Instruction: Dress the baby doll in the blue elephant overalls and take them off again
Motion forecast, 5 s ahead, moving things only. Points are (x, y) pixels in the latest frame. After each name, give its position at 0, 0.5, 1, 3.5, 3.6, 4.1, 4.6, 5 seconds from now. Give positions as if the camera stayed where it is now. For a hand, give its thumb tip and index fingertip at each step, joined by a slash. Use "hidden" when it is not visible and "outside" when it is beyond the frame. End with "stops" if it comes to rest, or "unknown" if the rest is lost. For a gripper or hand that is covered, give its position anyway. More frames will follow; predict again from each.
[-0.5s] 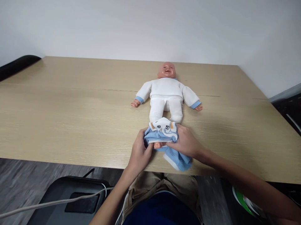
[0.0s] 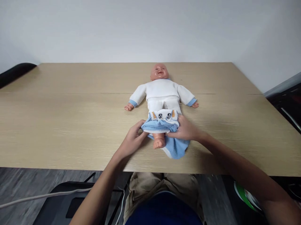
blue elephant overalls: (165, 128) (165, 128) (169, 131) (172, 121) (171, 120) (174, 134) (175, 137) (176, 129)
left hand: (151, 128)/(152, 129) (150, 130)/(147, 121) (177, 125)/(169, 118) (173, 127)/(172, 123) (173, 126)/(173, 121) (175, 134)/(179, 126) (170, 138)/(176, 124) (173, 136)/(176, 119)
right hand: (164, 133)/(157, 121) (171, 131)/(171, 122) (176, 129)/(174, 119) unknown

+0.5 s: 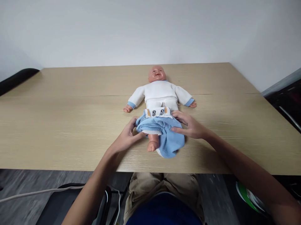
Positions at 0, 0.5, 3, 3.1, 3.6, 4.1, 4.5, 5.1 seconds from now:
blue elephant overalls: (163, 129) (166, 132) (168, 121) (169, 121) (172, 134) (173, 137) (174, 129) (168, 127)
left hand: (148, 130)/(146, 122) (173, 125)/(167, 118) (169, 127)/(169, 123) (169, 126)/(171, 122) (172, 134)/(176, 127) (168, 138)/(174, 125) (170, 136)/(173, 120) (163, 130)/(160, 119)

